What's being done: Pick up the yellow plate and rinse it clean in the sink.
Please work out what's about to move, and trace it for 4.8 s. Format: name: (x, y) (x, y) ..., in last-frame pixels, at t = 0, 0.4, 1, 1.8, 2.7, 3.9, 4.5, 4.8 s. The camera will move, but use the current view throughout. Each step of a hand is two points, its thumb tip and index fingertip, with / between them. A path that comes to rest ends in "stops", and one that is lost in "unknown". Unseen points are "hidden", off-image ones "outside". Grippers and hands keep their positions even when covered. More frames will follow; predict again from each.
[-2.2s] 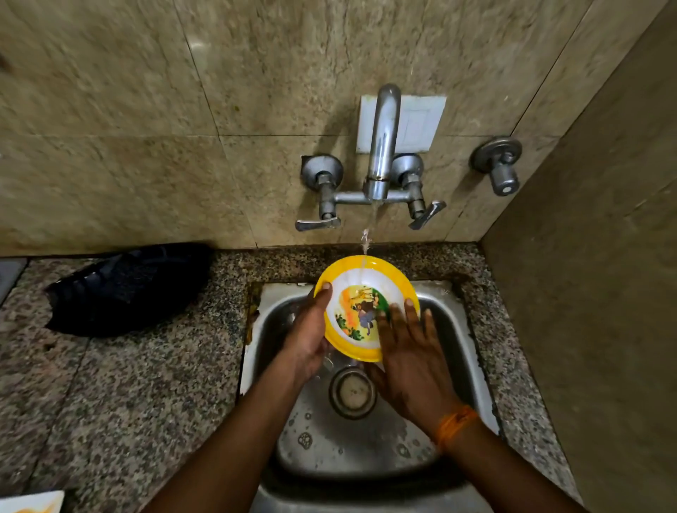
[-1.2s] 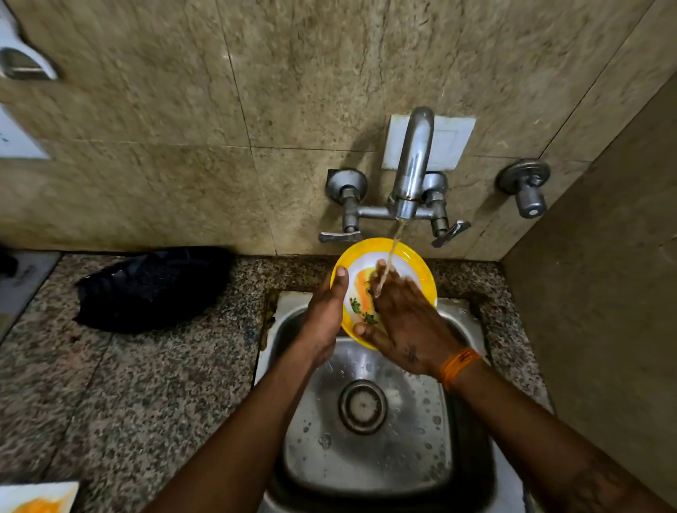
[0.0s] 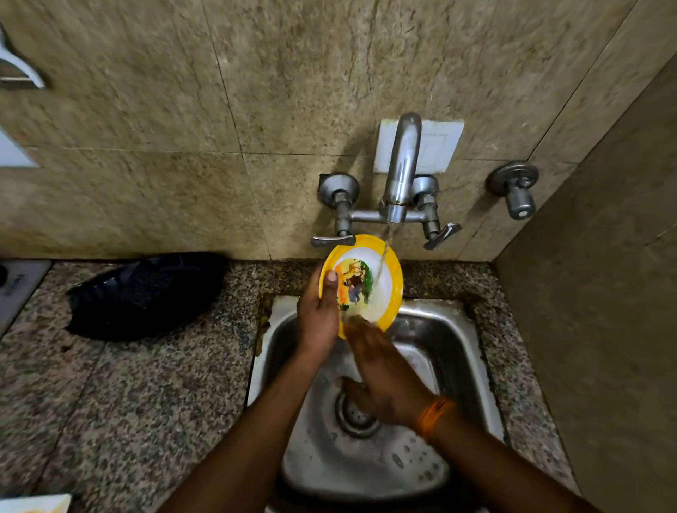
yellow-rimmed plate with white underside: (361, 286) (350, 283) (352, 301) (344, 293) (350, 306) (374, 339) (404, 356) (361, 325)
left hand: (331, 272)/(337, 264) (316, 272)/(320, 261) (329, 303)/(325, 290) (325, 294)/(318, 283) (356, 315)/(318, 283) (338, 299)/(349, 303) (378, 312)/(381, 305) (324, 299)/(333, 301)
right hand: (342, 377)/(350, 324) (347, 380)/(346, 330) (375, 352)/(357, 324) (372, 346)/(352, 319) (374, 353)/(361, 325) (343, 361)/(349, 334) (441, 331)/(435, 314) (365, 384)/(365, 355)

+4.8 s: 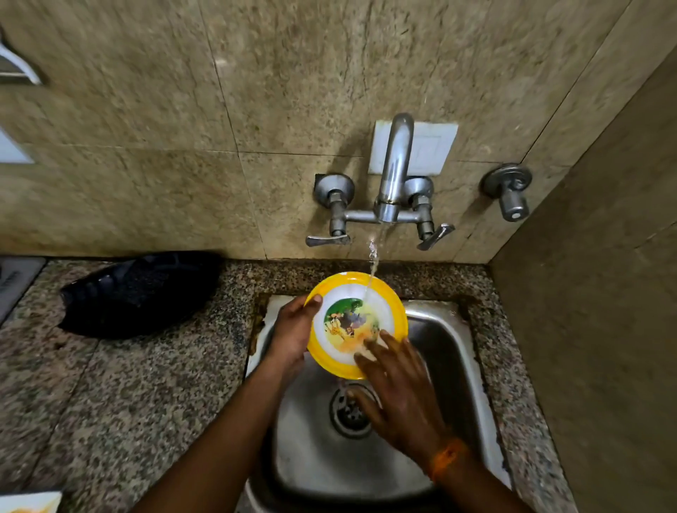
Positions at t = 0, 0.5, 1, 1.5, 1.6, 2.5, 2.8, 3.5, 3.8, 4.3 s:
yellow-rimmed plate with white underside: (357, 325) (347, 358) (358, 317) (354, 316) (355, 319) (382, 316) (368, 309) (347, 297) (346, 298) (333, 334)
left hand: (319, 299)/(328, 301) (308, 331)/(321, 327) (334, 322)/(348, 313) (331, 306)/(344, 298) (330, 300)/(344, 289) (359, 260)/(366, 276) (326, 297)/(337, 291) (326, 305)/(332, 295) (318, 311)/(327, 301) (302, 331)/(303, 316)
right hand: (359, 384)/(359, 355) (389, 350)/(380, 344) (335, 321)/(345, 292) (344, 312)/(349, 280) (341, 318)/(337, 283) (422, 296)/(407, 299) (412, 270)/(399, 276) (364, 299)/(392, 272) (346, 339)/(377, 296) (434, 260)/(449, 239)

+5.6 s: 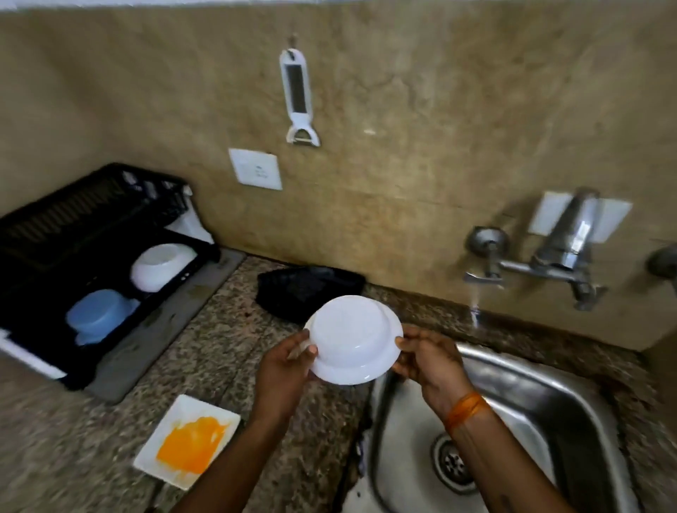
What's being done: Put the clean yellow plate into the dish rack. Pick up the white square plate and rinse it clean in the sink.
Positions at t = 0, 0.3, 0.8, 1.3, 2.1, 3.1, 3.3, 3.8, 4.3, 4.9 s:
yellow-rimmed plate with white underside: (353, 338) (229, 251) (103, 181) (110, 191) (109, 195) (109, 195) (109, 195) hidden hidden hidden
white square plate: (188, 442) (188, 442) hidden hidden hidden (218, 443) (224, 437) (335, 377) (451, 375) (488, 381)
left hand: (313, 348)/(311, 332) (202, 270)/(178, 245) (85, 187)/(75, 182) (95, 195)/(91, 204) (56, 187)/(54, 184) (160, 445)/(157, 444) (169, 437)/(172, 439) (287, 375)/(286, 375) (420, 390)/(430, 361) (471, 401)/(477, 370)
right hand: (399, 346)/(394, 334) (267, 246)/(263, 237) (148, 184)/(142, 180) (141, 186)/(143, 184) (116, 182)/(110, 185) (226, 393)/(219, 402) (240, 392)/(233, 399) (376, 369)/(366, 366) (565, 318)/(616, 313) (593, 289)/(587, 309)

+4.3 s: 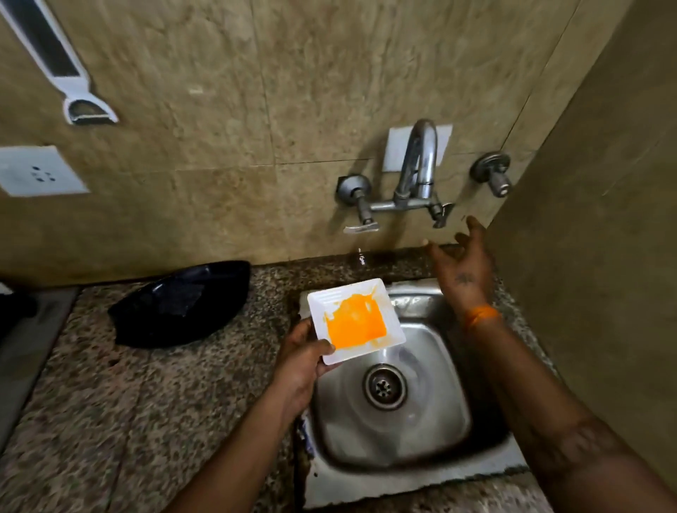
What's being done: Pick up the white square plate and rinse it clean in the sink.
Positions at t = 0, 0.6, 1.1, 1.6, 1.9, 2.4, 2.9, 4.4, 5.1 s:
white square plate: (355, 320) (400, 310) (401, 295) (389, 292) (391, 293) (408, 305) (389, 290) (376, 293) (413, 293)
left hand: (334, 353)/(334, 322) (378, 340)/(375, 310) (379, 325)/(377, 302) (372, 321)/(374, 296) (369, 322)/(372, 298) (381, 332)/(384, 307) (369, 320)/(369, 292) (354, 320)/(351, 290) (379, 304)/(381, 287)
right hand: (427, 239)/(458, 221) (438, 206)/(438, 224) (392, 347)/(393, 304) (393, 342)/(397, 282) (386, 341)/(389, 284) (387, 330)/(382, 294) (387, 326)/(392, 290) (407, 304)/(410, 285) (443, 291)/(437, 283)

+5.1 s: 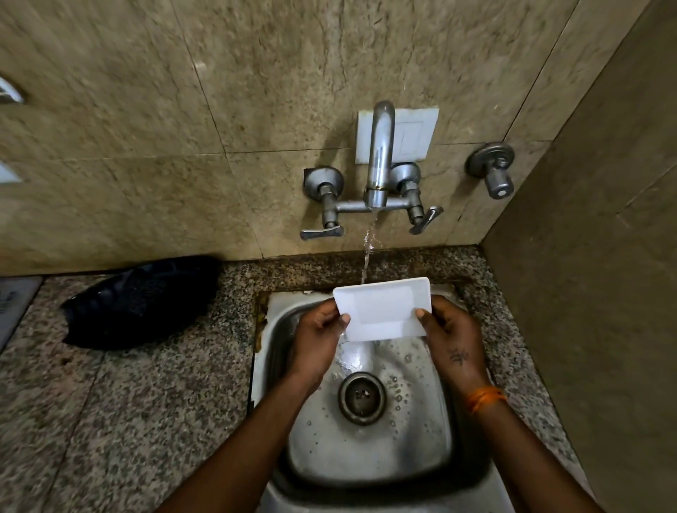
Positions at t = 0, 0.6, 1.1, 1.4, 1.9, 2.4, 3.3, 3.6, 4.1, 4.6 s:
white square plate: (384, 310) (375, 316) (355, 309) (333, 316) (336, 295) (346, 282) (393, 312) (383, 313) (369, 315) (353, 311)
left hand: (346, 318)/(350, 298) (336, 322)/(345, 309) (328, 320)/(336, 308) (308, 328)/(315, 313) (310, 314)/(315, 297) (321, 300)/(323, 285) (394, 346)/(374, 301) (379, 328)/(358, 286) (346, 298)/(337, 274) (322, 279)/(332, 279)
right hand: (419, 309)/(414, 299) (337, 370)/(350, 321) (337, 337)/(352, 292) (332, 324)/(343, 285) (330, 343)/(341, 295) (342, 365)/(342, 315) (406, 306)/(404, 296) (391, 311)/(388, 300) (381, 306)/(379, 298) (337, 284)/(383, 257)

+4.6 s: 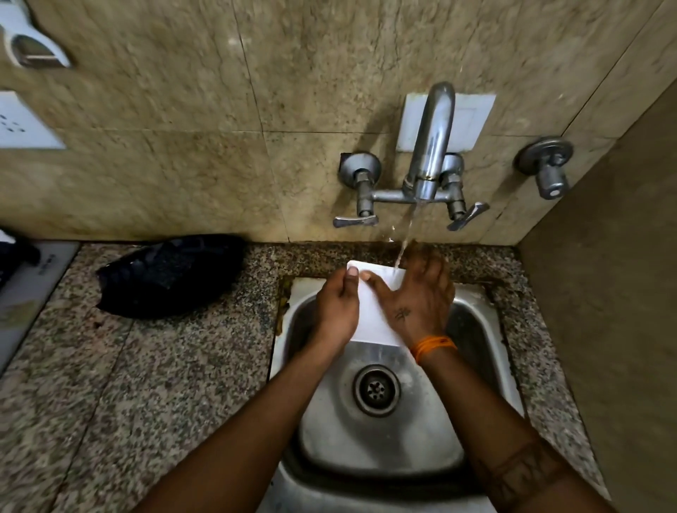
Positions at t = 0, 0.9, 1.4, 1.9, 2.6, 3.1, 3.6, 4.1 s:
white square plate: (380, 304) (391, 290) (378, 279) (378, 290) (392, 306) (394, 335) (410, 294) (411, 307)
left hand: (351, 269)/(360, 270) (356, 261)/(358, 259) (340, 255)/(337, 248) (343, 267)/(356, 283) (381, 296)/(389, 278) (381, 307)/(396, 293) (436, 291)/(409, 254) (403, 259)/(402, 274)
right hand: (365, 274)/(414, 251) (362, 346)/(377, 287) (401, 333)/(389, 291) (415, 296)/(406, 291) (394, 297)/(404, 257) (403, 312)/(408, 301) (439, 288)/(426, 289) (441, 288)/(429, 290)

